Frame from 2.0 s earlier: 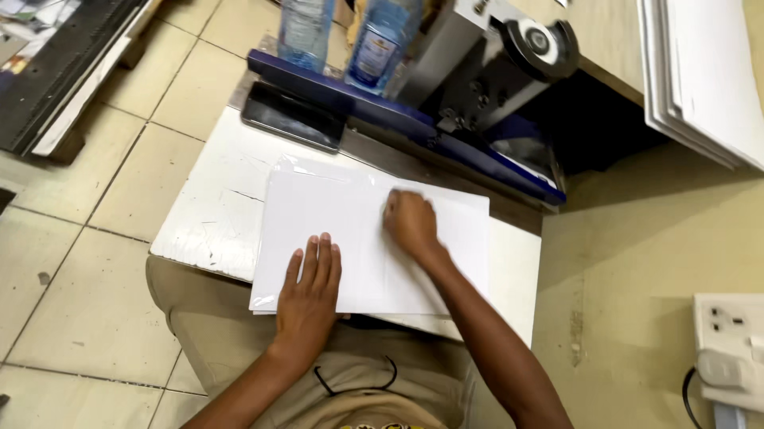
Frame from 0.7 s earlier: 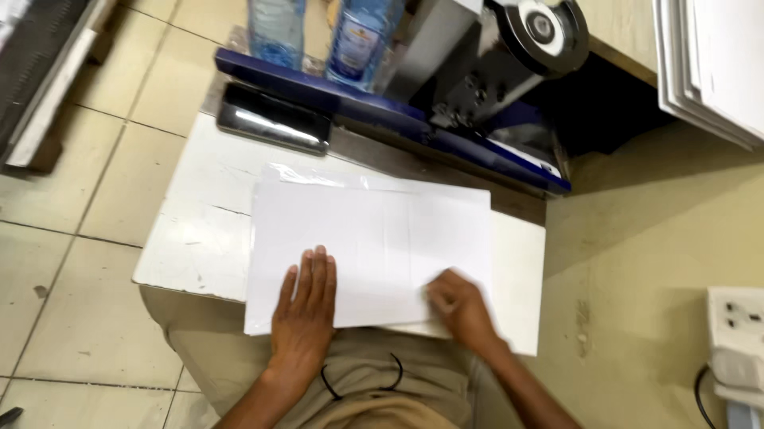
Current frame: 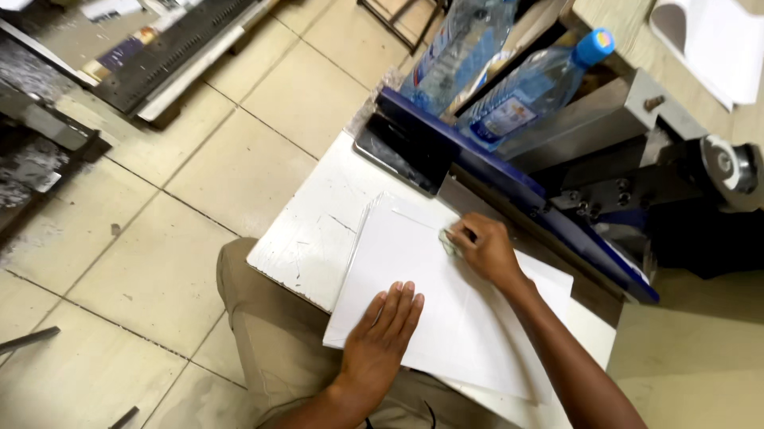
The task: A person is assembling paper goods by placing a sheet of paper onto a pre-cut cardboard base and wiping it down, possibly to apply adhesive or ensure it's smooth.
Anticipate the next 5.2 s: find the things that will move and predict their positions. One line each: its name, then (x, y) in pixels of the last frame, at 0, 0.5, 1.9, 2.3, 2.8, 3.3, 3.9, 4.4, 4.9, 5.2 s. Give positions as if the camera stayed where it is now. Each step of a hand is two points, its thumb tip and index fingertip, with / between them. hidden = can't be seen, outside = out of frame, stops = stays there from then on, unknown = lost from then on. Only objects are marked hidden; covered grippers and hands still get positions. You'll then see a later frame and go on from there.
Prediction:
crumpled green cloth: (449, 241) (384, 222) (462, 326) (591, 370) stops
white lined book cover: (442, 298) (442, 298) (448, 303) (454, 310) (458, 305) (442, 287) outside outside outside outside
white paper sheet: (713, 48) (713, 48) (713, 48) (713, 48) (713, 48) (713, 48) (713, 48) (733, 20) outside outside
left hand: (399, 326)/(418, 295) (387, 323)/(403, 289) (406, 215)/(403, 219) (392, 270)/(364, 240) (419, 286)/(414, 285) (407, 251)/(398, 216) (707, 100)/(699, 80) outside outside outside
right hand: (442, 229)/(447, 236) (386, 221)/(394, 204) (470, 329)/(463, 332) (578, 351)/(593, 326) (587, 318)/(641, 305) (628, 374)/(595, 336) outside outside outside outside

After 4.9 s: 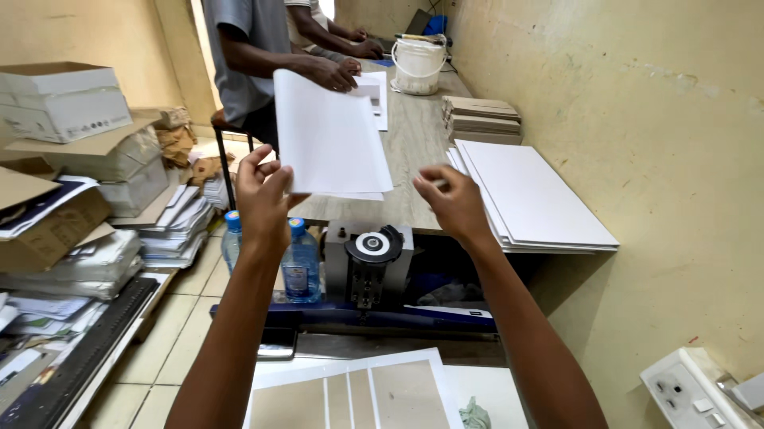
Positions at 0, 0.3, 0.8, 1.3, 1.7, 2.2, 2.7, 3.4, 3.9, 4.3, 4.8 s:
white paper sheet: (331, 137) (319, 188) (338, 401) outside outside (354, 422) outside outside outside outside outside
cardboard cover base with white border: (352, 399) (352, 399) (352, 399) (352, 399) (352, 399) (352, 399) (352, 399) outside outside outside outside
left hand: (287, 171)/(267, 150) (264, 265)/(244, 229) (288, 412)/(304, 391) (357, 428)/(361, 424) outside (245, 390)/(250, 394) (248, 398)/(237, 386) outside/(229, 428) outside outside outside
right hand: (415, 181)/(420, 172) (379, 138)/(384, 130) (377, 305)/(378, 307) outside (482, 409)/(482, 415) (439, 361)/(440, 370) (439, 361)/(438, 364) (450, 360)/(450, 354) (449, 364)/(465, 372) (453, 380)/(465, 386) (448, 380)/(455, 386)

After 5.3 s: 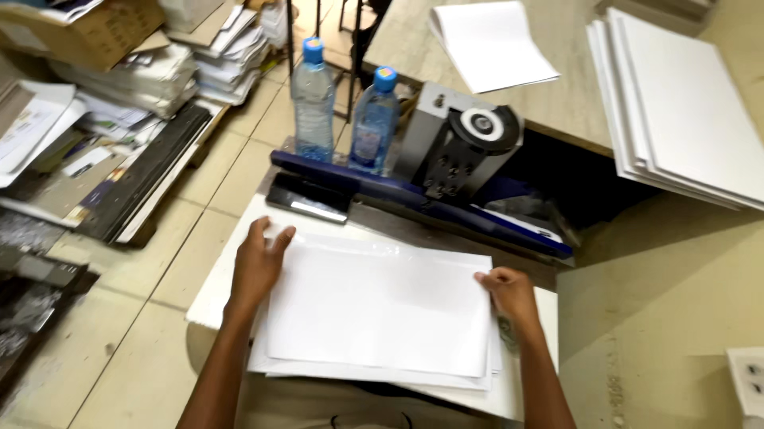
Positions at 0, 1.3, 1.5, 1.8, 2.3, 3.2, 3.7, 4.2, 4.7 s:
crumpled green cloth: (506, 331) (498, 385) (486, 314) (478, 278) (401, 299) (397, 340) (415, 326) (390, 299) (386, 324)
white paper sheet: (380, 307) (365, 292) stops
cardboard cover base with white border: (380, 307) (364, 297) stops
left hand: (301, 233)/(283, 223) (431, 326)/(413, 268) (434, 346)/(415, 286) (424, 404)/(423, 315) (425, 398)/(420, 325) (401, 386)/(378, 313) (417, 370)/(394, 301) (387, 360)/(361, 306) (386, 359)/(360, 305)
right hand: (478, 275)/(485, 282) (502, 367)/(500, 370) (491, 315)/(495, 309) (479, 283)/(469, 277) (402, 293)/(401, 302) (407, 350)/(406, 353) (413, 321)/(408, 321) (392, 291)/(387, 293) (395, 318)/(393, 322)

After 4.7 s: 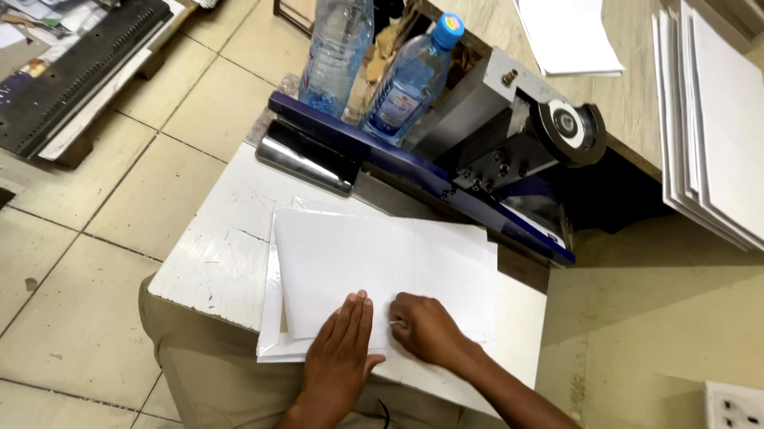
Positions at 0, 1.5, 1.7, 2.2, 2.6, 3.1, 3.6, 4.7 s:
crumpled green cloth: (393, 322) (368, 335) (412, 332) (327, 345) (243, 357) (316, 273) (367, 309) (338, 324)
left hand: (386, 355)/(369, 300) (375, 358)/(343, 296) (374, 364)/(344, 301) (374, 357)/(351, 316) (377, 353)/(350, 307) (344, 349)/(334, 299) (321, 267)/(309, 265) (336, 243)/(316, 268)
right hand: (402, 315)/(401, 321) (371, 324)/(373, 332) (406, 335)/(401, 332) (281, 296)/(273, 293) (254, 322)/(248, 330) (318, 272)/(325, 274) (370, 317)/(366, 315) (354, 325)/(348, 324)

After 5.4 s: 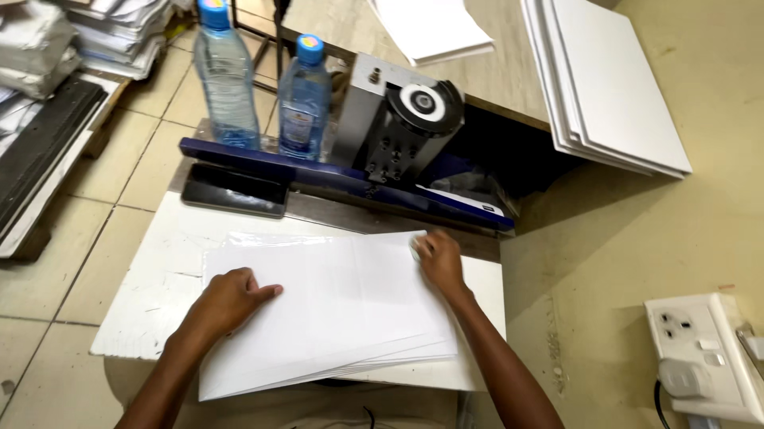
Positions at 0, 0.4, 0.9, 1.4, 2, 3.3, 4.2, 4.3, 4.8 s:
crumpled green cloth: (418, 245) (444, 319) (380, 247) (422, 254) (468, 308) (472, 319) stops
white paper sheet: (328, 307) (328, 307) (328, 307) (328, 307) (329, 320) (645, 84) (620, 79) stops
cardboard cover base with white border: (328, 310) (328, 310) (328, 310) (328, 310) (328, 325) (645, 84) (620, 79) stops
white paper sheet: (432, 29) (432, 29) (432, 29) (432, 29) (432, 29) (442, 8) outside outside (315, 144)
left hand: (271, 286)/(250, 302) (276, 288)/(262, 300) (279, 291)/(262, 301) (274, 292)/(253, 297) (226, 248)/(220, 268) outside outside outside (199, 199)/(144, 132)
right hand: (416, 248)/(419, 249) (441, 311)/(444, 319) (380, 242)/(379, 242) (424, 257)/(415, 252) (465, 336)/(470, 307) (691, 164)/(660, 158) (569, 133)/(588, 123) (567, 135)/(588, 122) (451, 93)/(446, 98)

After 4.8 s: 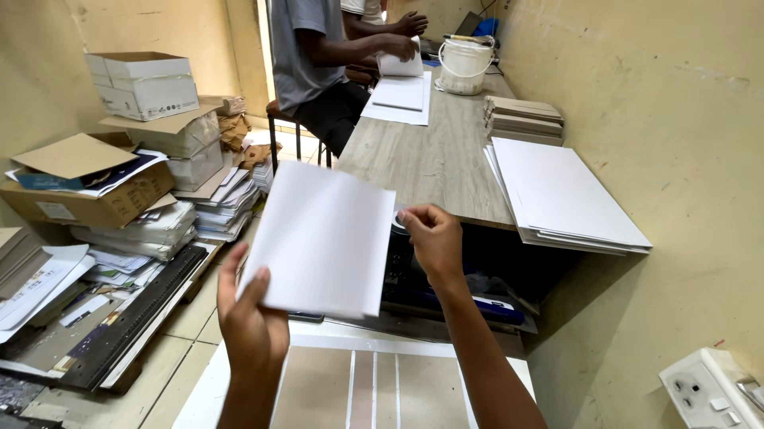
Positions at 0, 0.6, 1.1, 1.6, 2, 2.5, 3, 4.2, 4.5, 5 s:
white paper sheet: (322, 241) (384, 355) (398, 378) (368, 417) (380, 398) (380, 395) (389, 407) (378, 412) (383, 410) (372, 414)
cardboard cover base with white border: (372, 387) (372, 387) (372, 387) (372, 387) (372, 387) (372, 387) (380, 403) (376, 402) (380, 401) (369, 405)
left hand: (264, 269)/(245, 244) (333, 340)/(340, 316) (370, 368)/(377, 367) (242, 389)/(242, 399) (281, 346)/(285, 350) (280, 342)/(285, 344) (284, 354)/(280, 342) (254, 374)/(248, 369) (257, 369)/(255, 368) (248, 373)/(247, 369)
right hand: (401, 211)/(401, 215) (381, 324)/(380, 317) (398, 385)/(397, 380) (490, 387)/(501, 402) (462, 355)/(467, 363) (463, 355)/(461, 360) (482, 356)/(492, 346) (485, 343)/(487, 357) (483, 346)/(484, 358) (468, 347)/(484, 371)

